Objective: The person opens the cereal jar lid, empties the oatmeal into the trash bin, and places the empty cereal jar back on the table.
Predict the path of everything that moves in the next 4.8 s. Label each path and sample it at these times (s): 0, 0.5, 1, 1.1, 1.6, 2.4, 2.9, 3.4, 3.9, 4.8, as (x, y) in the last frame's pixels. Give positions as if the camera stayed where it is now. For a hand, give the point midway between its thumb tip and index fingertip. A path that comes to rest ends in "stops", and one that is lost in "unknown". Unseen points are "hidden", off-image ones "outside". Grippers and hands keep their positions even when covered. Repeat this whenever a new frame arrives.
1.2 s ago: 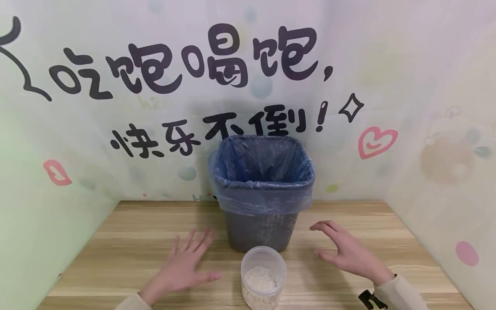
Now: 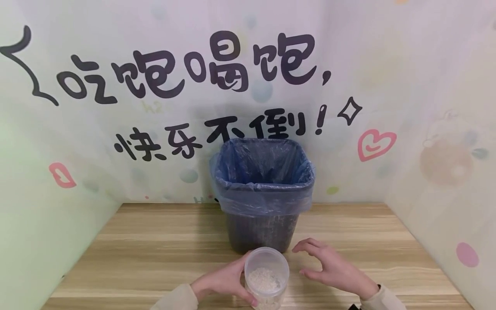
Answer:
clear plastic cereal jar: (266, 283) (266, 281) (260, 275) (260, 276) (259, 277) (260, 278) stops
left hand: (261, 277) (262, 275) (258, 269) (258, 270) (260, 273) (262, 274) (271, 273) (271, 270) (270, 265) (269, 274)
right hand: (295, 261) (293, 262) (272, 251) (266, 254) (257, 265) (256, 272) (264, 275) (257, 275) (254, 267) (260, 287)

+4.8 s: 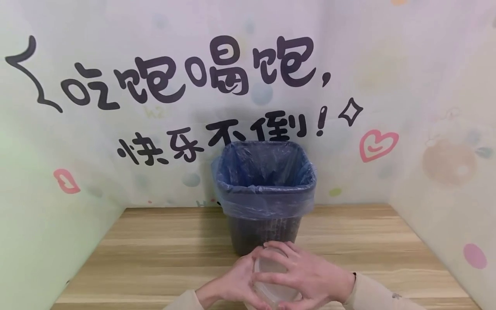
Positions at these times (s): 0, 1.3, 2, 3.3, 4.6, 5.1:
clear plastic cereal jar: (265, 283) (260, 276) (259, 279) (253, 286) (224, 273) (214, 270)
round translucent jar lid: (276, 273) (274, 270) (274, 275) (269, 281) (300, 267) (319, 263)
left hand: (273, 277) (265, 271) (265, 274) (258, 280) (227, 267) (215, 263)
right hand: (263, 290) (265, 272) (267, 276) (256, 286) (291, 274) (310, 266)

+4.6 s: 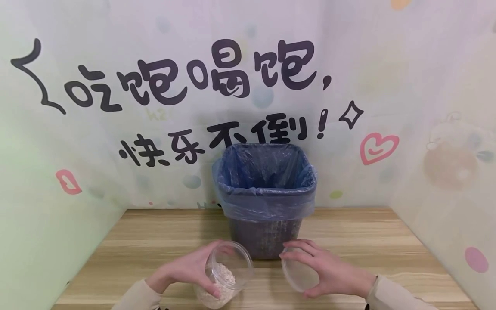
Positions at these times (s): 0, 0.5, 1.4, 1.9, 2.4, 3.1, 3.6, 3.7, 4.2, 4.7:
clear plastic cereal jar: (224, 275) (214, 271) (208, 273) (207, 276) (207, 277) (204, 278) (206, 279) (206, 278) (201, 272) (193, 249)
round translucent jar lid: (301, 269) (320, 265) (327, 264) stops
left hand: (227, 269) (216, 265) (210, 267) (209, 270) (208, 271) (206, 274) (207, 275) (207, 275) (202, 267) (193, 243)
right hand: (291, 277) (311, 268) (316, 257) (326, 218) (322, 177) (304, 167) (304, 167) (305, 168) (308, 171) (309, 170)

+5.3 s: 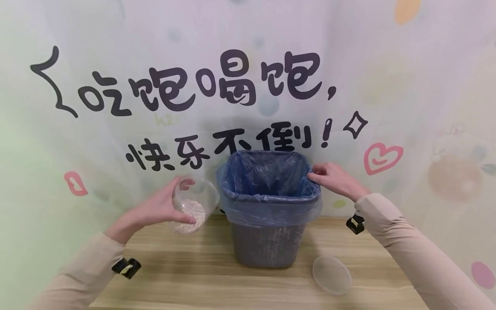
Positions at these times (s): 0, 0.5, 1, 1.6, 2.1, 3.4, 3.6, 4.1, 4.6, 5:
clear plastic cereal jar: (194, 205) (197, 176) (204, 162) (209, 155) (210, 153) (219, 150) (219, 150) (220, 149) (222, 148) (224, 148)
left hand: (193, 199) (198, 171) (208, 158) (217, 155) (220, 153) (227, 153) (227, 153) (227, 153) stops

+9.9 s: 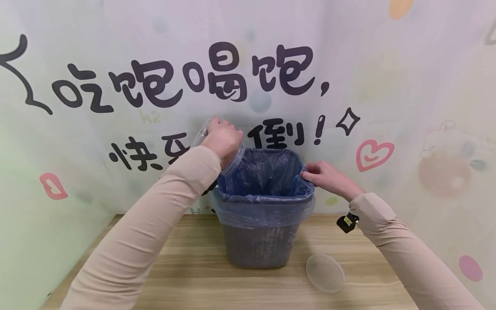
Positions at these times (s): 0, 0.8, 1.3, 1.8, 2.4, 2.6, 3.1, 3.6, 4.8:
clear plastic cereal jar: (219, 146) (219, 146) (220, 146) (220, 146) (220, 146) (220, 146) (221, 146) (220, 147) (234, 156)
left hand: (226, 154) (227, 153) (229, 154) (231, 152) (236, 150) (237, 151) (240, 151) (236, 150) (247, 159)

